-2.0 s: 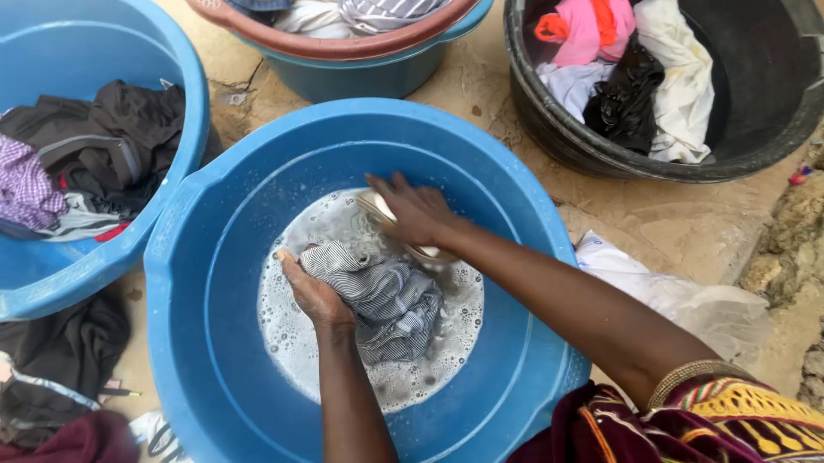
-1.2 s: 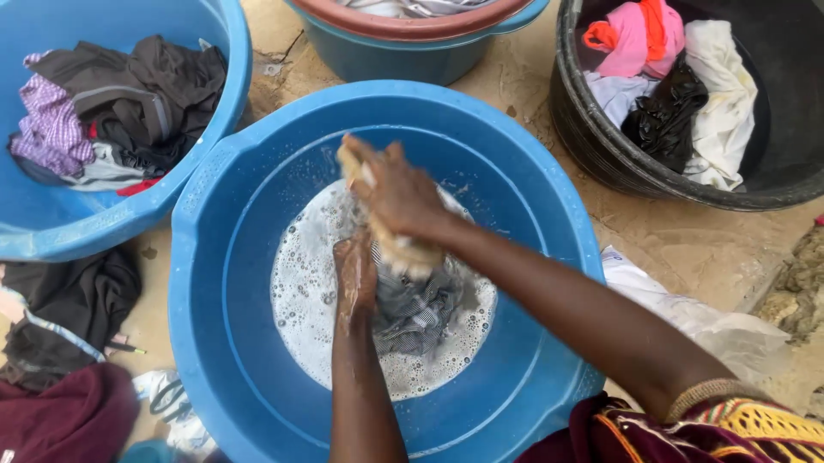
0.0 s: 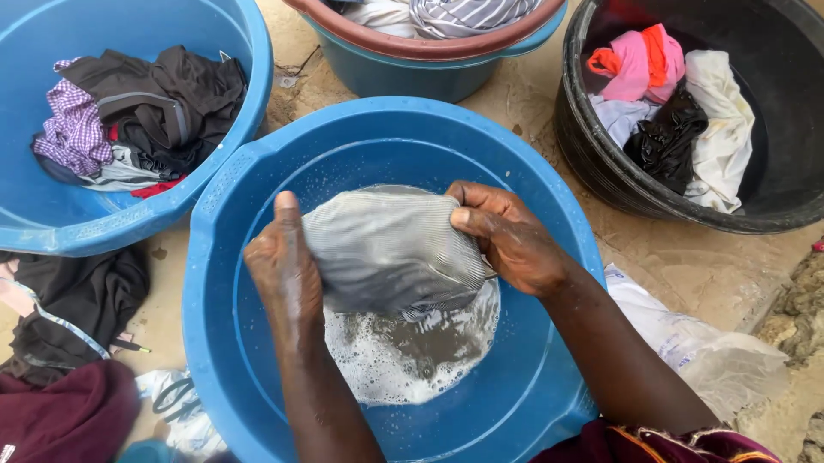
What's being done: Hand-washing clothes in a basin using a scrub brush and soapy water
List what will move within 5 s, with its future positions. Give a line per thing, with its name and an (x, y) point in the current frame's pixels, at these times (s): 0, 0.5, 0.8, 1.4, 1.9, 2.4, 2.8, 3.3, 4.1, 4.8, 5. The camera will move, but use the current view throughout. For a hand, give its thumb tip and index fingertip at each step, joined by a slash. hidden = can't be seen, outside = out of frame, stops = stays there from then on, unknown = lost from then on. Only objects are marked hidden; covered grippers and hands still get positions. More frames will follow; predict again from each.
grey striped garment with black lining: (389, 251) (430, 194) (440, 199) (422, 229) (417, 234) (410, 234) (417, 235) (370, 246) (384, 245) (376, 255) (375, 257)
wooden scrub brush: (477, 256) (477, 256) (477, 256) hidden hidden hidden hidden hidden (439, 226) (433, 235) (442, 242)
left hand: (286, 201)/(311, 252) (463, 240)/(430, 224) (432, 232)/(416, 246) (445, 231)/(441, 245) (450, 271)/(453, 256) (430, 220)/(453, 248) (435, 239)/(448, 242) (310, 258)/(331, 243) (381, 249)/(356, 240) (359, 252)/(323, 265) (359, 268)/(328, 259)
right hand: (455, 216)/(442, 219) (474, 177)/(441, 148) (489, 170)/(458, 139) (457, 202)/(429, 184) (434, 206)/(426, 177) (425, 227)/(420, 174) (431, 218)/(430, 167) (419, 249)/(409, 212) (436, 257)/(433, 203) stops

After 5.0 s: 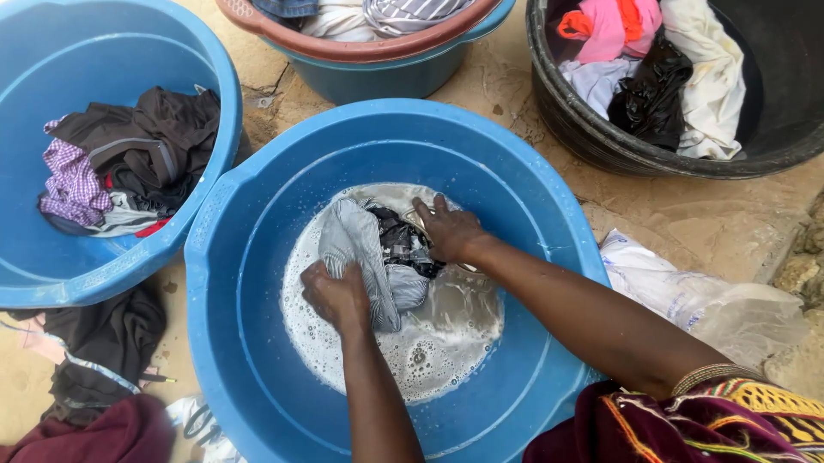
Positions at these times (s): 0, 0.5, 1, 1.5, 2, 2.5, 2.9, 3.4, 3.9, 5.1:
grey striped garment with black lining: (371, 260) (369, 256) (376, 241) (389, 240) (390, 247) (385, 259) (367, 263) (418, 266) (426, 304) (395, 244)
wooden scrub brush: (431, 235) (436, 241) (369, 321) (382, 318) (389, 356) (426, 221) (428, 281) (395, 216) (392, 247) (411, 320)
left hand: (356, 273)/(325, 269) (343, 254)/(341, 257) (327, 238)/(355, 254) (366, 256)/(367, 247) (312, 252)/(327, 260) (366, 247)/(333, 254) (348, 271)/(348, 264) (378, 242)/(388, 244) (337, 255)/(352, 250) (335, 248)/(367, 267)
right hand: (430, 254)/(416, 203) (427, 252)/(414, 201) (340, 322)/(309, 270) (348, 324)/(321, 283) (363, 332)/(341, 274) (394, 213)/(403, 158) (392, 267)/(387, 227) (372, 191)/(362, 152) (369, 225)/(350, 186) (379, 315)/(358, 263)

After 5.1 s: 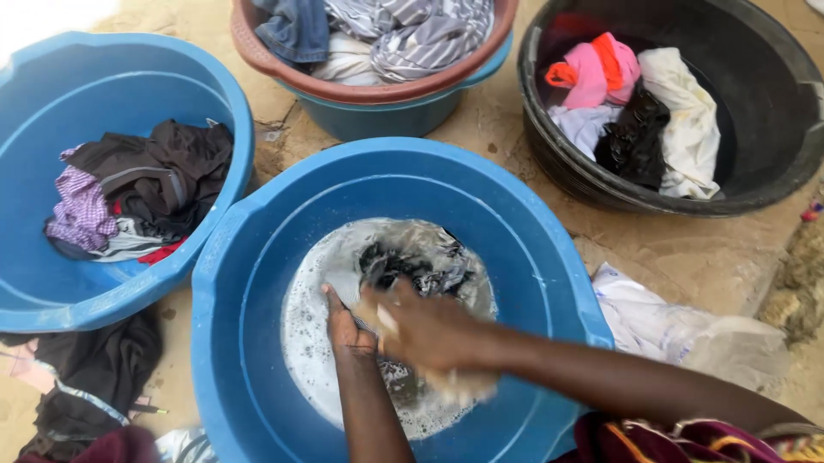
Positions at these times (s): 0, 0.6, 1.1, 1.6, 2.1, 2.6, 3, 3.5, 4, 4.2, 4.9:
grey striped garment with black lining: (397, 273) (385, 299) (389, 299) (413, 333) (437, 332) (483, 323) (456, 215) (399, 306) (386, 306) (387, 281) (378, 283)
wooden scrub brush: (418, 345) (407, 240) (417, 256) (417, 256) (417, 256) (417, 256) hidden hidden hidden hidden hidden
left hand: (339, 276)/(368, 295) (325, 267)/(350, 280) (341, 268)/(358, 275) (388, 317)/(356, 294) (404, 292)/(409, 299) (452, 383)/(456, 367) (327, 259)/(312, 294) (322, 355)/(325, 357) (276, 310)/(264, 305) (265, 301)/(259, 297) (230, 301)/(245, 293)
right hand: (385, 341)/(364, 290) (391, 258)/(405, 252) (368, 286)/(377, 281) (422, 440)/(411, 453) (463, 388)/(427, 385) (520, 260)/(481, 261) (515, 104)/(522, 122) (466, 295)/(497, 294) (470, 252)/(464, 241) (474, 231)/(479, 233) (512, 233)/(503, 235)

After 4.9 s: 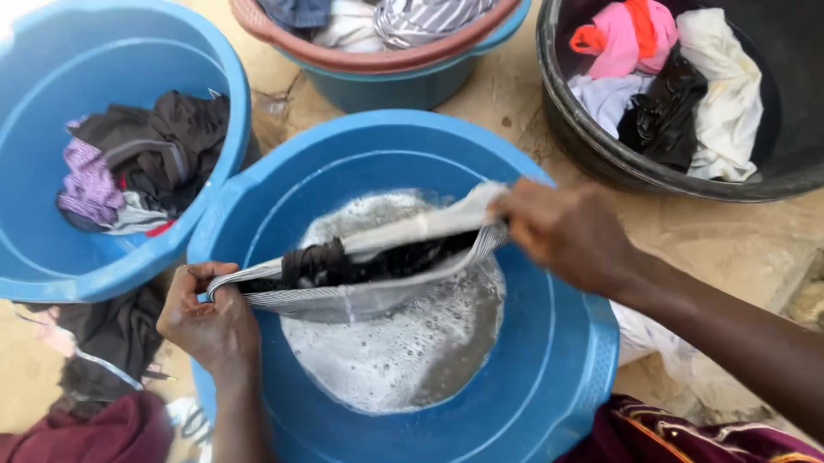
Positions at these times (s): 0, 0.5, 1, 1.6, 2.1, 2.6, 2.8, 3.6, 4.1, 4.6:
grey striped garment with black lining: (367, 264) (419, 263) (439, 243) (442, 222) (479, 247) (416, 235) (386, 274) (338, 282) (356, 274) (359, 260)
left hand: (220, 276)/(234, 270) (359, 310)/(388, 271) (399, 249)/(385, 298) (399, 292)/(390, 278) (274, 267)/(262, 266) (300, 281)/(289, 274) (246, 258)/(222, 273) (199, 204)/(228, 192) (320, 282)/(309, 279) (372, 313)/(362, 312)
right hand: (509, 215)/(499, 217) (459, 209)/(445, 225) (480, 171)/(458, 177) (505, 111)/(495, 104) (678, 167)/(681, 156) (600, 110)/(568, 98) (556, 238)/(522, 235) (438, 407)/(415, 398) (439, 262)/(443, 257) (450, 265)/(435, 215)

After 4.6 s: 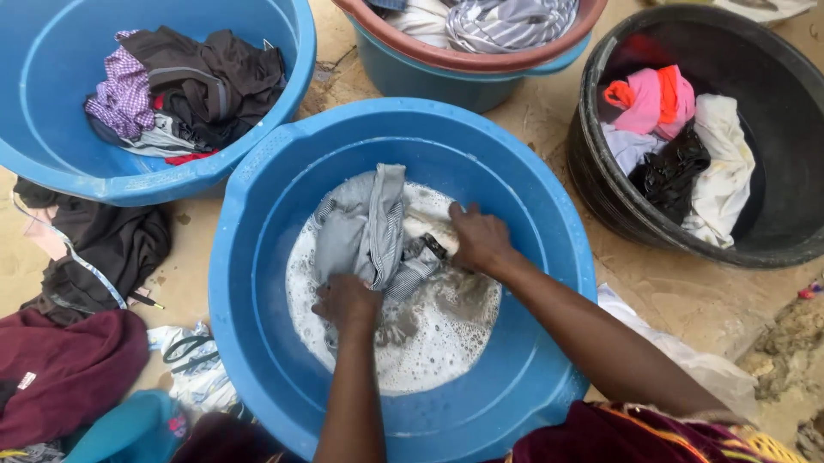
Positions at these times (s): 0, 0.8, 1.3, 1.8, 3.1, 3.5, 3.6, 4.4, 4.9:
grey striped garment with black lining: (371, 238) (361, 231) (364, 239) (374, 239) (378, 239) (380, 262) (383, 257) (366, 263) (364, 267)
wooden scrub brush: hidden (424, 291) (447, 258) (448, 264) (426, 320) (437, 210) (451, 234) (427, 275) (411, 251)
left hand: (372, 290)/(360, 287) (349, 246)/(367, 276) (406, 256)/(378, 252) (375, 247)/(382, 236) (386, 236)/(392, 262) (391, 228)/(413, 256) (405, 231)/(403, 243) (370, 236)/(376, 246) (389, 245)/(398, 252)
right hand: (457, 262)/(454, 213) (393, 289)/(397, 245) (424, 249)/(437, 215) (421, 258)/(434, 220) (419, 322)/(402, 260) (419, 195)/(423, 160) (425, 229)/(436, 190) (405, 267)/(402, 212) (384, 236)/(377, 185)

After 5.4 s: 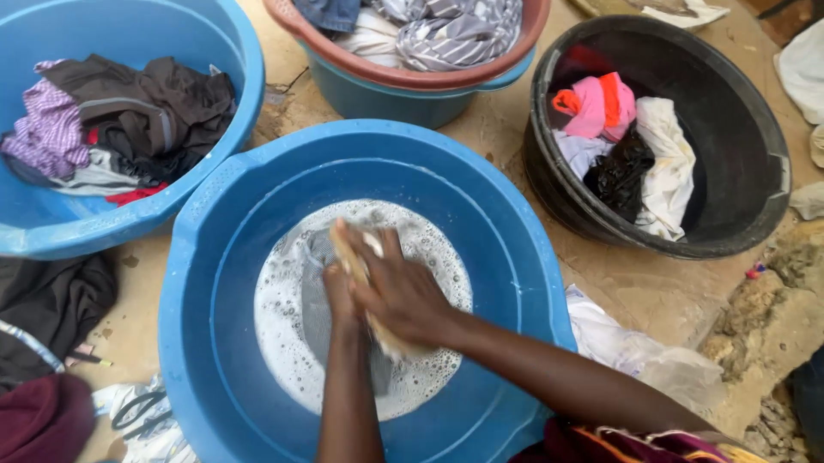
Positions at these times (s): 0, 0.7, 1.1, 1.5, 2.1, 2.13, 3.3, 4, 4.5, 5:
grey striped garment with black lining: (328, 296) (381, 305) (370, 297) (356, 293) (375, 297) (374, 297) (377, 293) (366, 277) (369, 279) (365, 262)
wooden scrub brush: (373, 289) (403, 217) (425, 269) (412, 268) (401, 243) (401, 243) (401, 243) (401, 243) (427, 261) (414, 245)
left hand: (347, 247)/(358, 264) (358, 245)/(366, 285) (321, 268)/(343, 264) (384, 263)/(360, 245) (367, 268)/(364, 258) (363, 270)/(360, 260) (280, 255)/(271, 255) (323, 278)/(320, 270) (357, 298)/(352, 304) (305, 250)/(304, 255)
right hand: (351, 287)/(351, 246) (375, 206)/(374, 153) (407, 275)/(390, 228) (398, 291)/(379, 235) (412, 286)/(404, 260) (407, 289)/(401, 267) (490, 301)/(476, 328) (422, 214)/(411, 207) (413, 272)/(412, 217) (409, 256)/(410, 211)

